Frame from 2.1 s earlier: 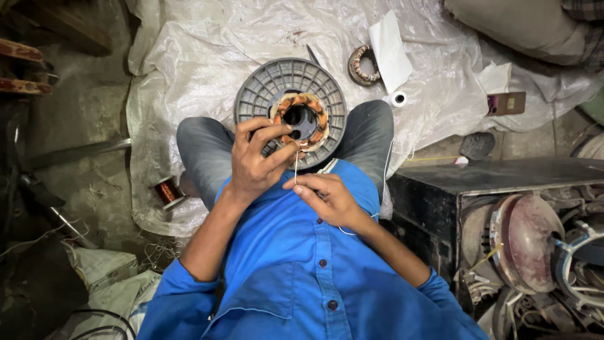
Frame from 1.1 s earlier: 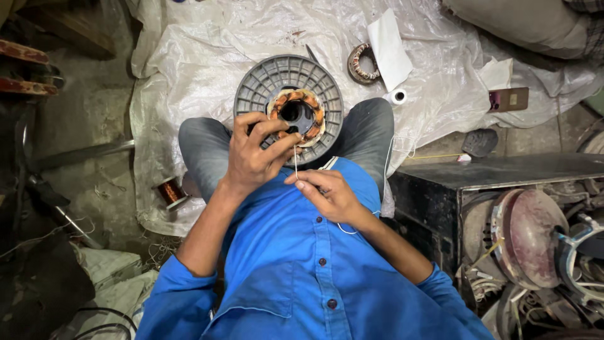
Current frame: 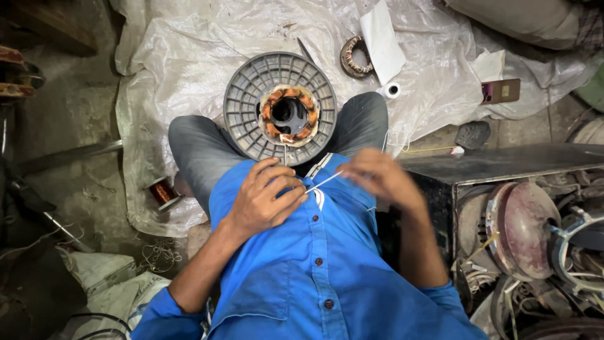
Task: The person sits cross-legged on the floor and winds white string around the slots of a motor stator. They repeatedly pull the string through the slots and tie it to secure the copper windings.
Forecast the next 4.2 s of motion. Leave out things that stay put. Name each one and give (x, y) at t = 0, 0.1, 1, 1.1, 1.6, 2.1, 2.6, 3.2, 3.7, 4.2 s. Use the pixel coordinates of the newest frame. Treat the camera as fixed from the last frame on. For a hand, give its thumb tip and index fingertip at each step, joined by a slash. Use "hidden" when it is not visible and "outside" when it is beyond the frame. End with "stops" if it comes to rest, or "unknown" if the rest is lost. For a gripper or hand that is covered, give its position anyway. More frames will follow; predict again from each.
length of white string: (321, 183) (330, 170) (325, 167) (313, 179) (296, 154) (314, 177) (285, 143) (310, 160) (331, 205) (331, 223)
left hand: (305, 196)/(302, 190) (306, 196)/(302, 189) (293, 196)/(279, 180) (289, 205)/(274, 177) (207, 181)/(216, 188) (299, 208)/(285, 177) (75, 189)/(98, 194) (317, 181)/(302, 163) (309, 226)/(306, 221) (314, 230)/(312, 216)
right hand: (348, 175)/(346, 170) (372, 149)/(365, 143) (314, 229)/(303, 171) (298, 250)/(283, 183) (452, 130)/(419, 110) (311, 244)/(290, 183) (503, 117)/(491, 90) (316, 214)/(307, 156) (424, 132)/(421, 121) (411, 126)/(406, 115)

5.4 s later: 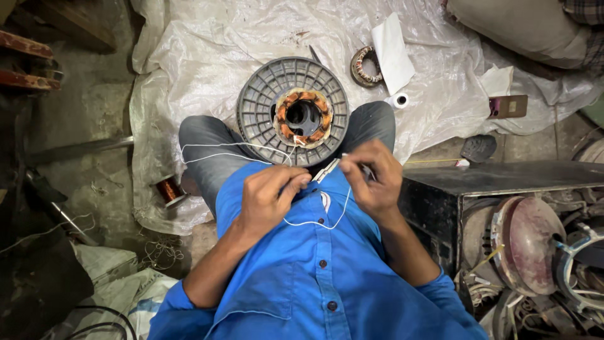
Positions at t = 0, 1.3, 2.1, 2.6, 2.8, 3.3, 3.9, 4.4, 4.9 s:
length of white string: (313, 223) (304, 222) (302, 222) (293, 170) (294, 176) (281, 168) (280, 168) (283, 163) (328, 135)
left hand: (306, 176)/(304, 174) (298, 155)/(285, 109) (300, 157)/(296, 151) (306, 192)/(307, 176) (315, 206)/(316, 190) (274, 219)/(295, 215) (304, 214)/(309, 207) (287, 200)/(294, 198) (272, 195)/(281, 194)
right hand: (340, 161)/(348, 158) (347, 130)/(355, 129) (310, 132)/(313, 119) (299, 214)/(296, 202) (300, 230)/(290, 216) (343, 201)/(345, 196) (338, 164)/(343, 144) (440, 114)/(463, 99) (481, 112)/(487, 121)

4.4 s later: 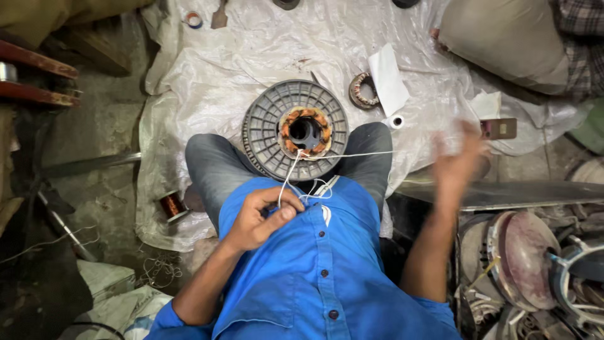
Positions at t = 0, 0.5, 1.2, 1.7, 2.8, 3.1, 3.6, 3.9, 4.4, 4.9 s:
length of white string: (287, 178) (330, 152) (341, 153) (290, 153) (308, 149) (312, 149) (312, 151) (313, 151) (306, 161) (296, 133)
left hand: (292, 212)/(298, 211) (278, 207)/(286, 207) (261, 206)/(278, 201) (284, 177)/(303, 173) (296, 162)/(298, 151) (297, 163)/(299, 152) (298, 161)/(296, 151) (300, 165)/(298, 148) (302, 166)/(301, 150) (301, 162)/(293, 146)
right hand: (435, 135)/(457, 122) (474, 133)/(480, 142) (456, 148)/(449, 150) (306, 180)/(301, 167) (309, 177)/(314, 173) (310, 173)/(313, 169) (311, 174)/(312, 170) (315, 174)/(320, 173) (305, 187)/(311, 187) (305, 154)/(301, 149)

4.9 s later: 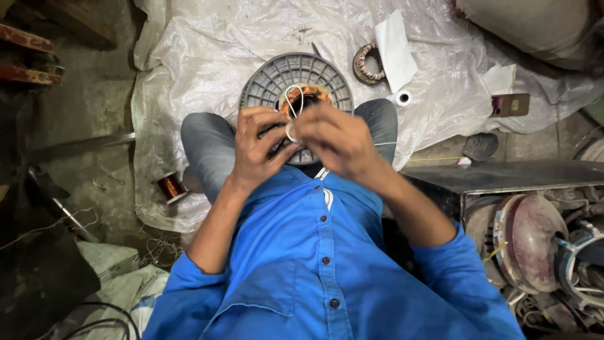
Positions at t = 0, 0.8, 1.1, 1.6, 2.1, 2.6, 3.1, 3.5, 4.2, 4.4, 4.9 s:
length of white string: (294, 113) (295, 109) (298, 110) (300, 111) (298, 111) (300, 113) (299, 112) (301, 113) (302, 194) (302, 194) (299, 170)
right hand: (304, 137)/(299, 131) (297, 96)/(302, 87) (299, 97)/(308, 86) (309, 138)/(312, 128) (305, 137)/(308, 130) (302, 135)/(308, 131) (312, 137)/(316, 132) (317, 143)/(334, 130) (314, 225)/(311, 202) (300, 170)/(310, 150) (299, 229)/(299, 224)

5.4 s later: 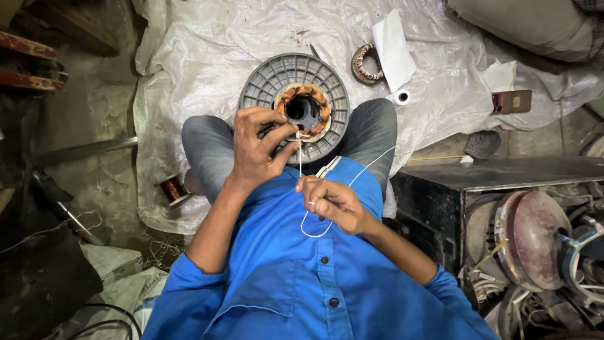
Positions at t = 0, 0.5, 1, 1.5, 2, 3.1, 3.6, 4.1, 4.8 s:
length of white string: (301, 168) (304, 169) (303, 169) (295, 197) (355, 177) (298, 161) (256, 149) (307, 194) (297, 183)
left hand: (299, 145)/(294, 128) (299, 145)/(298, 127) (298, 145)/(299, 128) (298, 150)/(304, 135) (302, 201)/(301, 189) (255, 197)/(252, 173) (143, 159)/(154, 158) (282, 207)/(294, 202) (306, 204)/(306, 197)
right hand: (319, 204)/(319, 209) (326, 200)/(325, 205) (324, 217)/(324, 218) (301, 235)/(303, 228) (432, 161)/(423, 160) (330, 190)/(332, 185) (361, 153)/(364, 145) (325, 198)/(325, 191) (308, 186)/(310, 178)

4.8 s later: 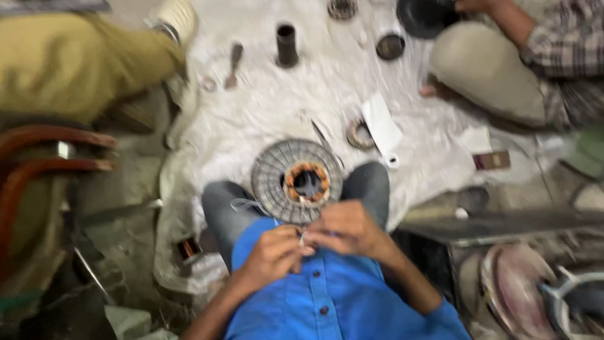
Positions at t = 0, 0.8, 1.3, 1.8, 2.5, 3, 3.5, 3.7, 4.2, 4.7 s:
length of white string: (302, 236) (331, 240) (331, 251) (314, 251) (314, 249) (312, 247) (310, 248) (310, 251) (309, 242) (292, 236)
left hand: (310, 254)/(310, 249) (322, 272)/(312, 265) (312, 240)/(307, 214) (302, 215)/(300, 217) (304, 217)/(301, 200) (303, 217)/(303, 204) (304, 216)/(302, 202) (305, 215)/(300, 195) (308, 218)/(307, 212) (324, 250)/(322, 235)
right hand: (311, 238)/(313, 231) (366, 179)/(362, 171) (332, 226)/(328, 221) (326, 223)/(330, 215) (332, 200)/(332, 198) (328, 201)/(330, 198) (320, 202)/(321, 199) (313, 201)/(314, 194) (314, 204)/(312, 188) (305, 296)/(298, 284)

